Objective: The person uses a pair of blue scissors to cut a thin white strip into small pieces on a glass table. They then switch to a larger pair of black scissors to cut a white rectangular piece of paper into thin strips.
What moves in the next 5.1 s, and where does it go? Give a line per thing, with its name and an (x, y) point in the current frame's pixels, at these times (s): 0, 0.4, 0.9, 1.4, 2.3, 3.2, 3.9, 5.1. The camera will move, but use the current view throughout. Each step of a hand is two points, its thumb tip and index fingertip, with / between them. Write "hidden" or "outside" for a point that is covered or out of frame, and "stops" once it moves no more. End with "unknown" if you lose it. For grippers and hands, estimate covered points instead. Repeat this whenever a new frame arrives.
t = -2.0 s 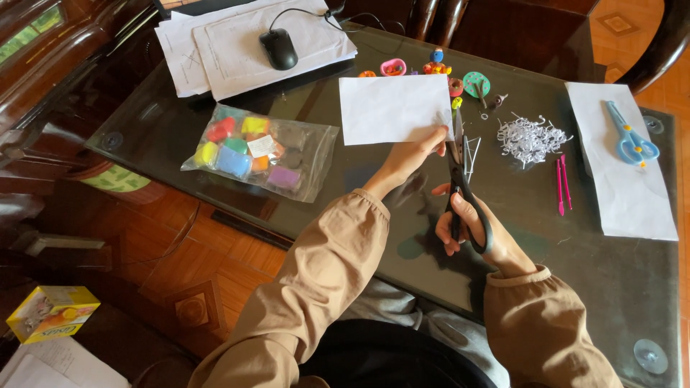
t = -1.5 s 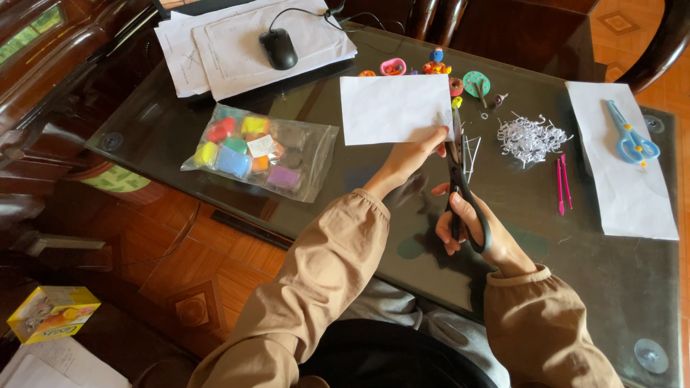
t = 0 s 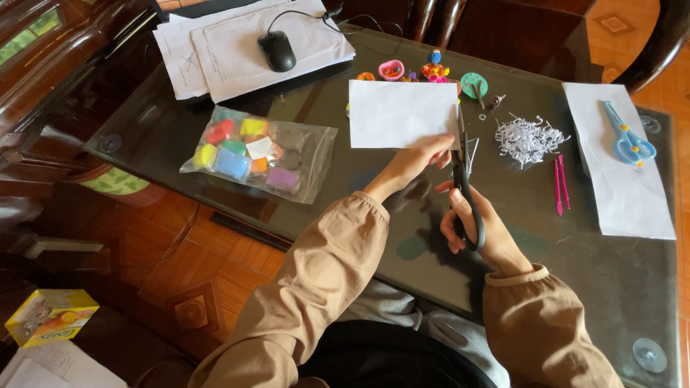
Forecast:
large black scissors: (463, 179) (463, 180) (462, 180) (462, 180) (468, 178) (474, 177) (477, 177) (456, 181)
small white rectangular paper: (403, 114) (405, 116) (404, 116) (404, 118) (411, 121) (419, 123) (422, 124) (391, 114)
left hand: (456, 138)/(437, 158) (455, 141)/(437, 160) (456, 141)/(437, 161) (456, 142)/(437, 162) (461, 150)/(441, 167) (467, 156)/(445, 173) (469, 159)/(447, 176) (448, 137)/(431, 160)
right hand: (454, 188)/(438, 190) (453, 188)/(438, 189) (453, 188)/(438, 190) (452, 189)/(438, 190) (458, 186)/(440, 186) (464, 182)/(446, 186) (468, 182)/(452, 187) (458, 193)/(435, 193)

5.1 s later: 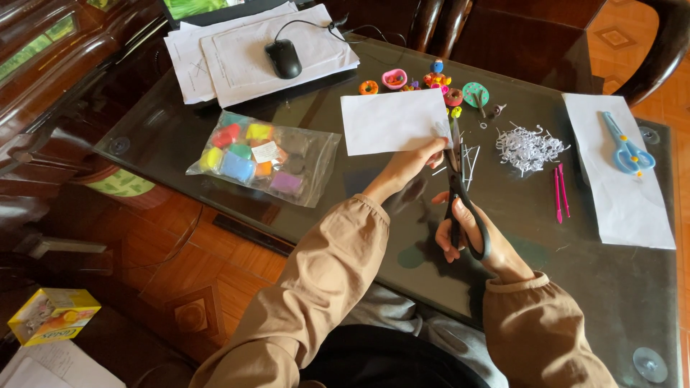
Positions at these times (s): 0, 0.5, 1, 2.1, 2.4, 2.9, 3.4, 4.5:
large black scissors: (457, 188) (456, 188) (456, 188) (464, 186) (464, 186) (472, 185) (476, 185) (490, 177)
small white rectangular paper: (395, 122) (395, 122) (394, 121) (410, 128) (409, 127) (418, 130) (425, 134) (418, 135)
left hand: (450, 144)/(433, 167) (453, 143)/(435, 168) (450, 142)/(432, 163) (462, 156)/(443, 172) (461, 154)/(441, 171) (466, 163)/(446, 180) (474, 172)/(450, 188) (466, 171)/(445, 190)
right hand: (459, 199)/(437, 200) (458, 198)/(437, 200) (453, 198)/(436, 203) (460, 192)/(440, 196) (458, 194)/(441, 198) (464, 191)/(445, 198) (471, 190)/(451, 197) (469, 184)/(458, 195)

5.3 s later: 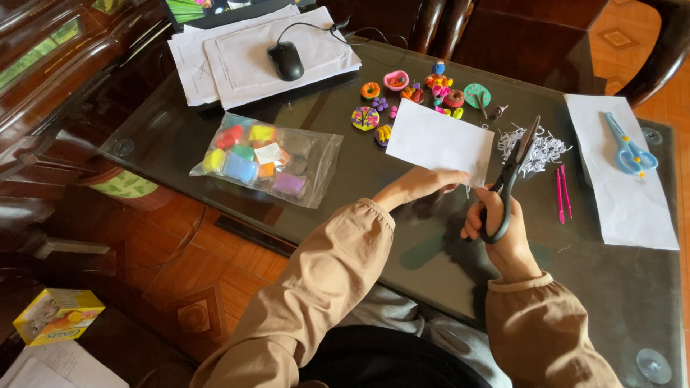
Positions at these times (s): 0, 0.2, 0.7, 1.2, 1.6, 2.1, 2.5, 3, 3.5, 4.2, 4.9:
large black scissors: (507, 181) (499, 179) (464, 186) (468, 185) (467, 186) (467, 187) (465, 187) (465, 187) (464, 186) (471, 183) (475, 181)
small white rectangular paper: (440, 141) (426, 135) (397, 123) (403, 124) (405, 125) (408, 124) (408, 124) (406, 123) (406, 122) (415, 125) (421, 129)
left hand: (472, 182)/(451, 194) (461, 166)/(439, 184) (440, 135)/(423, 159) (452, 139)/(439, 159) (448, 141)/(437, 160) (458, 142)/(448, 159) (456, 141)/(446, 158) (454, 142)/(440, 159) (455, 140)/(442, 157) (450, 147)/(435, 163) (454, 153)/(438, 170)
right hand: (479, 190)/(475, 195) (475, 189)/(469, 193) (454, 201)/(440, 203) (461, 196)/(441, 200) (462, 196)/(444, 202) (463, 197)/(445, 200) (461, 197)/(446, 201) (461, 195)/(446, 202) (457, 195)/(444, 204) (463, 191)/(447, 199) (469, 188)/(449, 196)

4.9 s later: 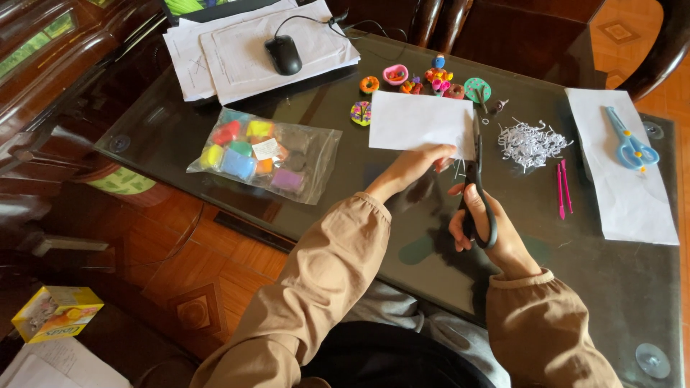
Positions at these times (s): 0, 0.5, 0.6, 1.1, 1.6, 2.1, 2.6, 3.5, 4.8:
large black scissors: (475, 177) (476, 177) (476, 178) (480, 176) (479, 177) (481, 178) (481, 177) (464, 184) (462, 184)
small white rectangular paper: (422, 124) (423, 126) (422, 126) (428, 128) (429, 129) (430, 129) (428, 126) (403, 117) (402, 117)
left hand: (454, 149)/(439, 166) (457, 152)/(439, 167) (458, 151)/(439, 166) (460, 154)/(444, 171) (461, 156)/(445, 172) (461, 158)/(445, 173) (462, 154)/(446, 171) (442, 132)/(432, 151) (444, 134)/(432, 152)

